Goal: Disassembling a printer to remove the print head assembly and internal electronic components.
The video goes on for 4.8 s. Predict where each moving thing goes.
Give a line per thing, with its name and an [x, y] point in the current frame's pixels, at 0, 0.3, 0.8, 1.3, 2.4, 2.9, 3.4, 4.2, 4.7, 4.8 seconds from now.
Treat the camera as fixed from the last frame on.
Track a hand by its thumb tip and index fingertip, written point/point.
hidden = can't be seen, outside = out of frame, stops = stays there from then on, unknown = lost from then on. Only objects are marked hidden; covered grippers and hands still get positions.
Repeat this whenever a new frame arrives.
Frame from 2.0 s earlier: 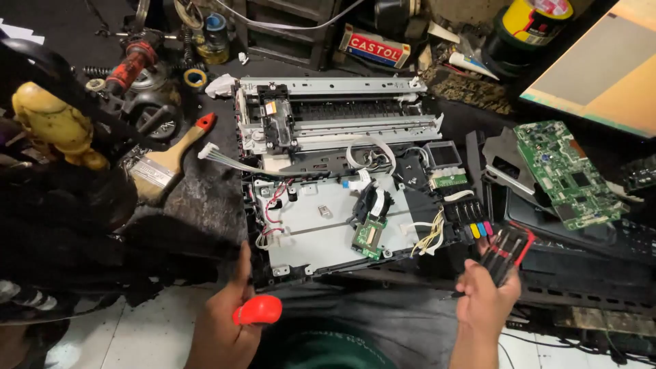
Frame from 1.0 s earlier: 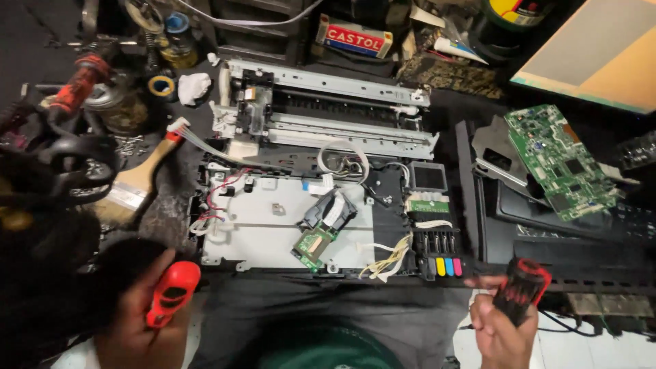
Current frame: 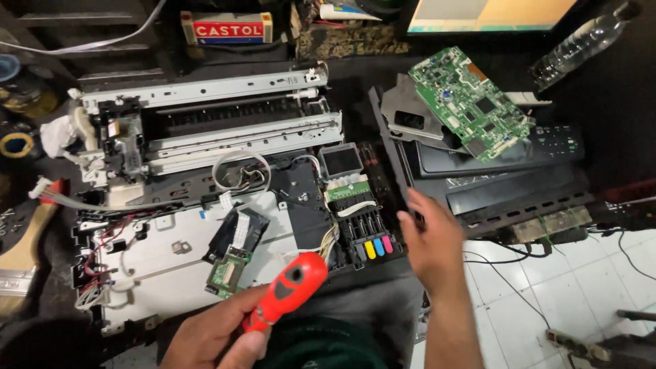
red-handled screwdriver: [287, 291] [380, 301] [441, 230] [420, 215] [399, 208] stops
left hand: [262, 334]/[285, 290] [328, 321]/[354, 285] outside/[419, 368] unknown
right hand: [405, 217]/[410, 190] [405, 346]/[424, 312] [448, 239]/[452, 231] [419, 220]/[424, 211] [427, 214]/[430, 207] [413, 206]/[413, 200] [345, 146]/[337, 136] [328, 129]/[331, 131] [344, 126]/[336, 122] [342, 125]/[336, 120]

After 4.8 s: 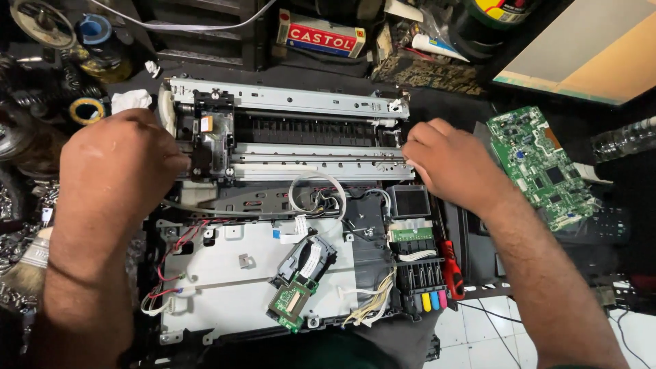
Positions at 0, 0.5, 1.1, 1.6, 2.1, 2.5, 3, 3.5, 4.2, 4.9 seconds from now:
black print head carriage assembly: [213, 134] [213, 134] [213, 134] [213, 134] [213, 134] [213, 134] [207, 131] [194, 134] [191, 135] [191, 139]
thin black drive belt: [318, 159] [319, 159] [322, 158] [310, 159] [282, 167] [265, 161] stops
left hand: [162, 162]/[154, 168] [174, 163]/[164, 166] [152, 166]/[168, 181] [144, 161]/[162, 167] [148, 171]/[149, 172] [202, 196]/[195, 178] [211, 188]/[207, 177] [190, 190]/[191, 182] [187, 190]/[186, 186] [187, 198]/[188, 194]
right hand: [416, 165]/[413, 159] [426, 155]/[427, 156] [445, 156]/[438, 153] [406, 166]/[405, 164] [367, 142]/[368, 124] [245, 95]/[240, 84] [211, 98]/[205, 97] [196, 97]/[188, 95] [199, 88]/[185, 85] [189, 98]/[183, 89]

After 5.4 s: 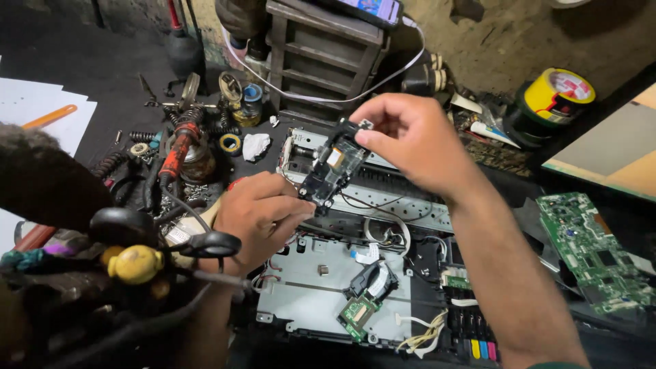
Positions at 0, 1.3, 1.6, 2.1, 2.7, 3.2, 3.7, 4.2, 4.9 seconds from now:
black print head carriage assembly: [337, 164] [424, 218] [438, 220] [454, 212] [439, 215] [454, 203] [460, 215] [460, 219] [452, 227]
thin black drive belt: [384, 208] hidden hidden hidden hidden [421, 235] [413, 250] [432, 272] [423, 270]
left hand: [308, 208]/[307, 212] [395, 237]/[388, 222] [411, 237]/[405, 224] [421, 236]/[417, 219] [402, 241]/[406, 217] [357, 240]/[358, 244] [404, 253]/[399, 238] [361, 277]/[351, 200] [429, 271]/[406, 264]
right hand: [358, 137]/[350, 118] [472, 246]/[463, 184] [416, 263]/[409, 256] [423, 236]/[422, 232] [428, 242]/[423, 225] [443, 229]/[457, 241] [446, 243]/[444, 241] [457, 247]/[452, 230] [445, 258]/[449, 259]

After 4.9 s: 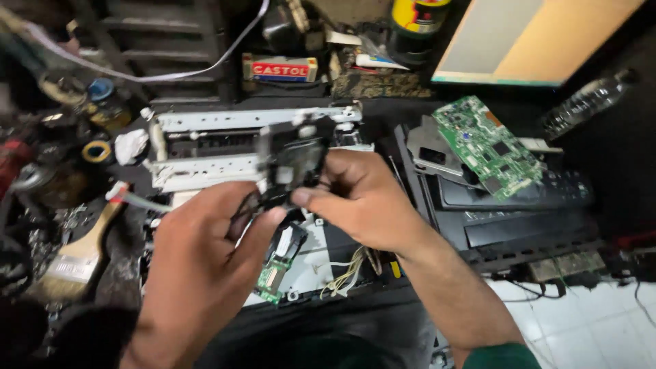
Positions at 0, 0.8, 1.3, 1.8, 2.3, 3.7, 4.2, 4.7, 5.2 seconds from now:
black print head carriage assembly: [295, 162] [296, 186] [330, 273] [342, 296] [300, 172] [307, 193] [273, 196] [302, 126] [305, 118]
thin black drive belt: [244, 212] [302, 242] [310, 246] [314, 260] [274, 208] [285, 294] [262, 317] hidden hidden
left hand: [277, 212]/[261, 213] [271, 212]/[252, 214] [299, 272]/[283, 267] [292, 276]/[295, 263] [249, 210]/[253, 213] [233, 241]/[248, 216] [247, 260]/[254, 240] [295, 163]/[280, 159] [295, 139]/[287, 133]
right hand: [295, 194]/[298, 194] [327, 267]/[340, 265] [302, 252]/[306, 254] [304, 238]/[314, 243] [304, 224]/[304, 229] [320, 225]/[323, 235] [297, 230]/[308, 243] [317, 161]/[329, 184] [319, 142]/[319, 148]

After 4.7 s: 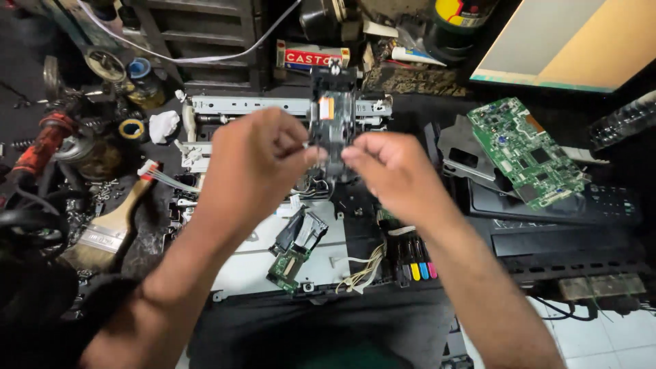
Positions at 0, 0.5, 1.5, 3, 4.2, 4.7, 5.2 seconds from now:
red-handled screwdriver: [444, 236] [444, 236] [444, 236] [444, 236] [444, 236] [436, 203] [436, 202]
black print head carriage assembly: [333, 118] [335, 110] [336, 127] [332, 136] stops
left hand: [322, 155]/[308, 149] [322, 131]/[314, 124] [324, 144]/[317, 140] [170, 301]/[141, 262] [141, 330]/[125, 279] unknown
right hand: [345, 155]/[355, 179] [346, 136]/[345, 142] [341, 150]/[344, 156] [449, 285]/[458, 244] [494, 278]/[456, 228] [440, 263]/[447, 216] [444, 240]/[441, 221]

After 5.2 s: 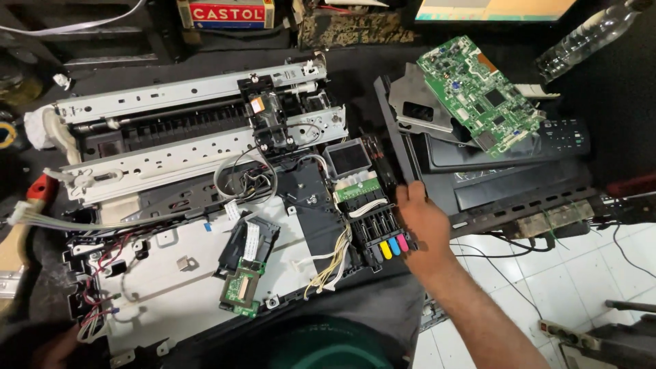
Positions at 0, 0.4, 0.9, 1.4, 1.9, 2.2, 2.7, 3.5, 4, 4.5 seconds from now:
red-handled screwdriver: [392, 169] [389, 170] [463, 288] [455, 304] [376, 315] [320, 345] outside outside outside outside
black and red precision screwdriver set: [378, 164] [378, 164] [403, 175] [437, 169] [445, 175] [509, 202] [475, 294] [370, 229] [342, 233] [336, 235]
left hand: [28, 335]/[37, 312] [105, 332]/[118, 322] [96, 319]/[115, 317] [66, 357]/[74, 363] outside/[381, 319] outside/[321, 366] outside outside/[71, 368] outside/[118, 349] outside/[102, 355]
right hand: [404, 208]/[399, 189] [390, 205]/[397, 191] [426, 217]/[437, 231] [443, 233]/[430, 251] [405, 243]/[386, 252] [416, 260]/[389, 270] [415, 268]/[397, 260] [397, 252]/[390, 208] [376, 252]/[363, 197] [372, 249]/[358, 211]

